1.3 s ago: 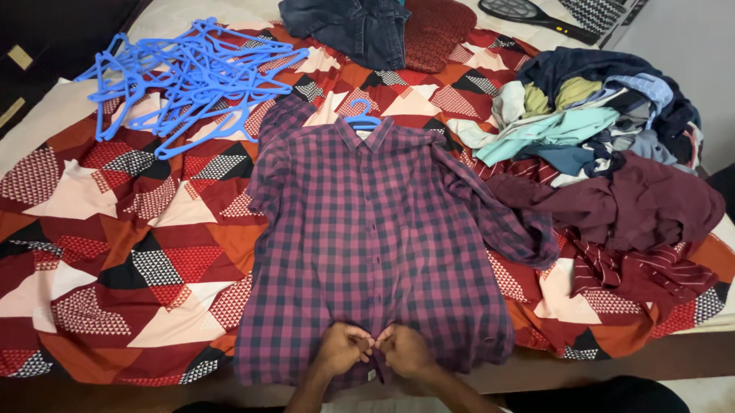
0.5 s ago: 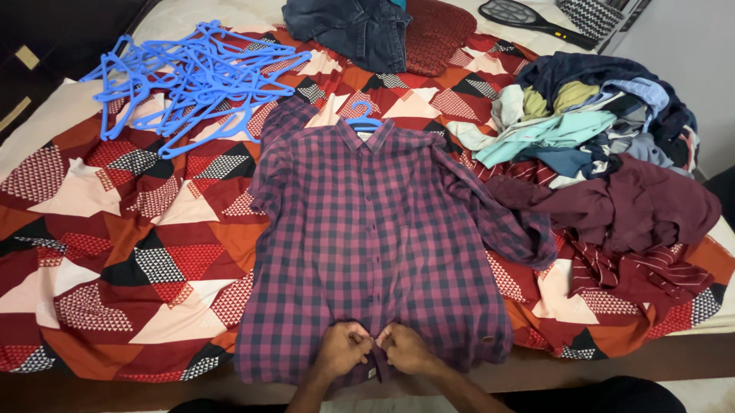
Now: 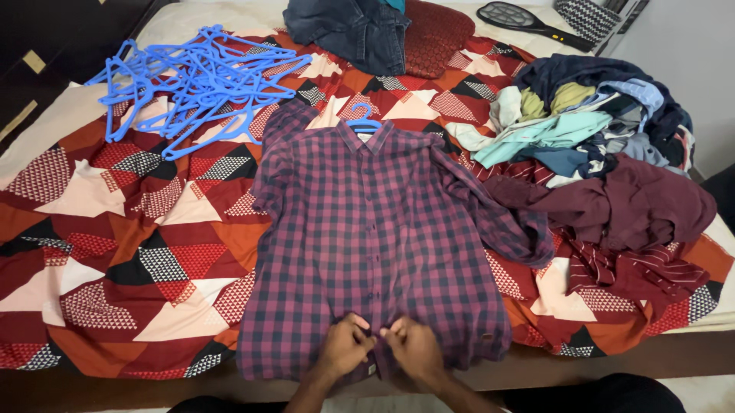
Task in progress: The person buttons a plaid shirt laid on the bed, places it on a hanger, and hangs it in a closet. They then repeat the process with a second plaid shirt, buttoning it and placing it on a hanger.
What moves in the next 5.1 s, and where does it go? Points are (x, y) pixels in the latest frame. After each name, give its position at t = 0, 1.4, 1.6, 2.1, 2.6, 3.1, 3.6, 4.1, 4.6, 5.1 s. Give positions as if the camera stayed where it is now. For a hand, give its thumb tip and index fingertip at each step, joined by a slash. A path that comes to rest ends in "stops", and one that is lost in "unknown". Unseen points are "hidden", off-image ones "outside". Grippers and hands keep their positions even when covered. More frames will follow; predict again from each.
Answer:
left hand: (371, 340)/(365, 331) (381, 293)/(375, 292) (378, 296)/(379, 299) (374, 299)/(374, 301) (375, 301)/(377, 301) (374, 299)/(377, 300) (380, 298)/(378, 301) (376, 300)/(375, 301) stops
right hand: (384, 331)/(395, 337) (385, 295)/(393, 293) (386, 301)/(387, 299) (387, 300)/(386, 298) (386, 300)/(386, 300) stops

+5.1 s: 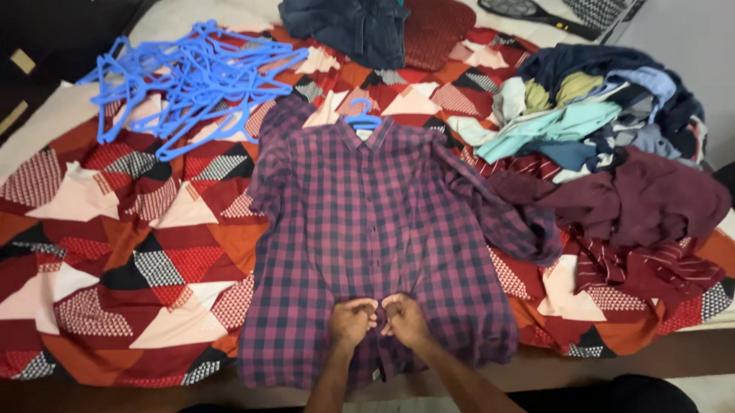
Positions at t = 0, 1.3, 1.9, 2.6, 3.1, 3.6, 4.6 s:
left hand: (372, 304)/(375, 302) (366, 305)/(372, 304) (361, 261)/(360, 257) (368, 269)/(367, 269) stops
right hand: (387, 304)/(383, 305) (377, 306)/(378, 305) (370, 265)/(368, 254) (371, 284)/(383, 267) (382, 268)/(387, 266) (381, 272)/(381, 270) (384, 270)/(378, 270)

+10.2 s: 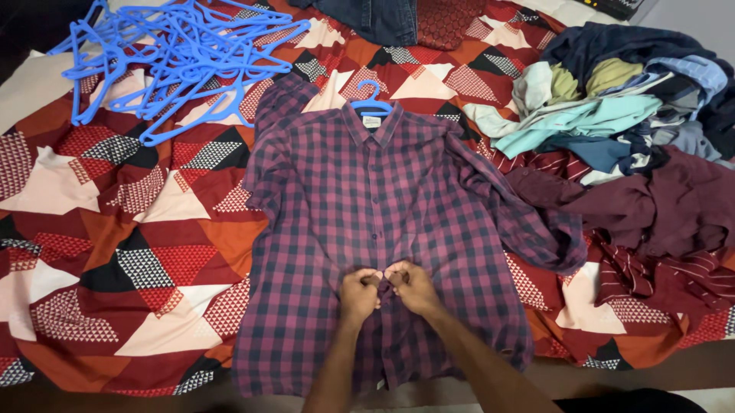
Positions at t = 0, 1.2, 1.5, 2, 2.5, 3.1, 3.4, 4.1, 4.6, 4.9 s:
left hand: (380, 273)/(379, 272) (380, 237)/(374, 234) (380, 239)/(376, 239) (377, 239)/(374, 240) (377, 240)/(374, 241) (386, 240)/(386, 241) (385, 245)/(388, 244) stops
right hand: (389, 273)/(387, 273) (386, 242)/(392, 231) (388, 233)/(392, 229) (389, 240)/(391, 235) (388, 243)/(388, 236) (400, 240)/(397, 239) (395, 244)/(395, 239) stops

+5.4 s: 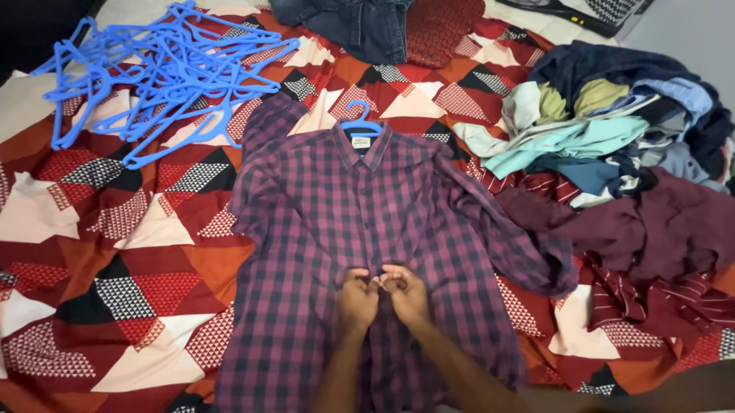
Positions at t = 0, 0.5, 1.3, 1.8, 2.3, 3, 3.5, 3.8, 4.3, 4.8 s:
purple plaid shirt: (371, 271) (367, 271) (355, 274) (360, 268) (360, 308) (362, 315) (365, 309) (367, 302) stops
blue plastic hanger: (361, 123) (361, 123) (361, 123) (361, 123) (354, 151) stops
left hand: (376, 278)/(365, 278) (373, 300)/(362, 297) (314, 324)/(291, 314) (238, 320)/(226, 320) (228, 394)/(216, 386) (240, 294)/(211, 274) (254, 301)/(225, 263) (261, 297)/(229, 260) (258, 290)/(237, 265) (274, 243)/(234, 242)
right hand: (387, 278)/(385, 267) (392, 298)/(390, 287) (422, 332)/(432, 303) (475, 303)/(492, 291) (490, 349)/(492, 346) (478, 267)/(488, 239) (482, 246)/(485, 203) (476, 229)/(488, 224) (421, 254)/(432, 217) (395, 254)/(368, 224)

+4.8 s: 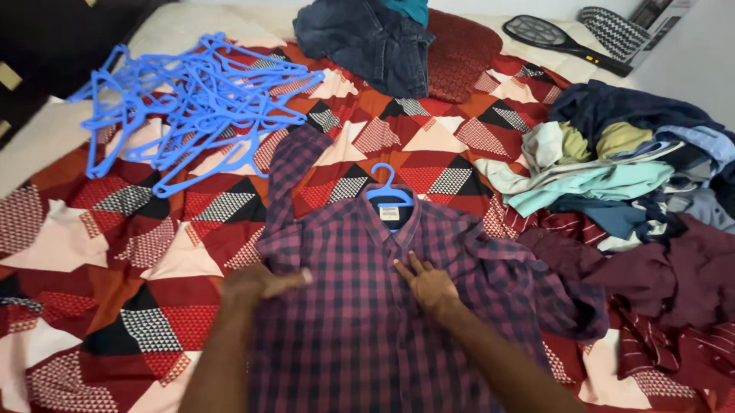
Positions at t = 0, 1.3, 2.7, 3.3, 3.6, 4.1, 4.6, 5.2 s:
purple plaid shirt: (397, 333) (398, 330) (401, 315) (398, 306) (398, 310) (401, 318) (415, 342) (415, 359)
blue plastic hanger: (387, 189) (387, 189) (387, 189) (393, 178) (399, 196) (395, 199) (395, 219) (397, 215)
left hand: (304, 275)/(261, 271) (171, 251)/(158, 260) (349, 241)/(332, 216) (310, 230)/(306, 207) (301, 234)/(300, 222) (325, 267)/(313, 246) (397, 245)/(391, 231) (384, 228)/(379, 211)
right hand: (421, 287)/(394, 256) (414, 281)/(395, 254) (426, 281)/(426, 230) (447, 228)/(450, 197) (456, 224)/(455, 220) (467, 220)/(465, 217) (469, 242)/(463, 240) (461, 251)/(458, 212)

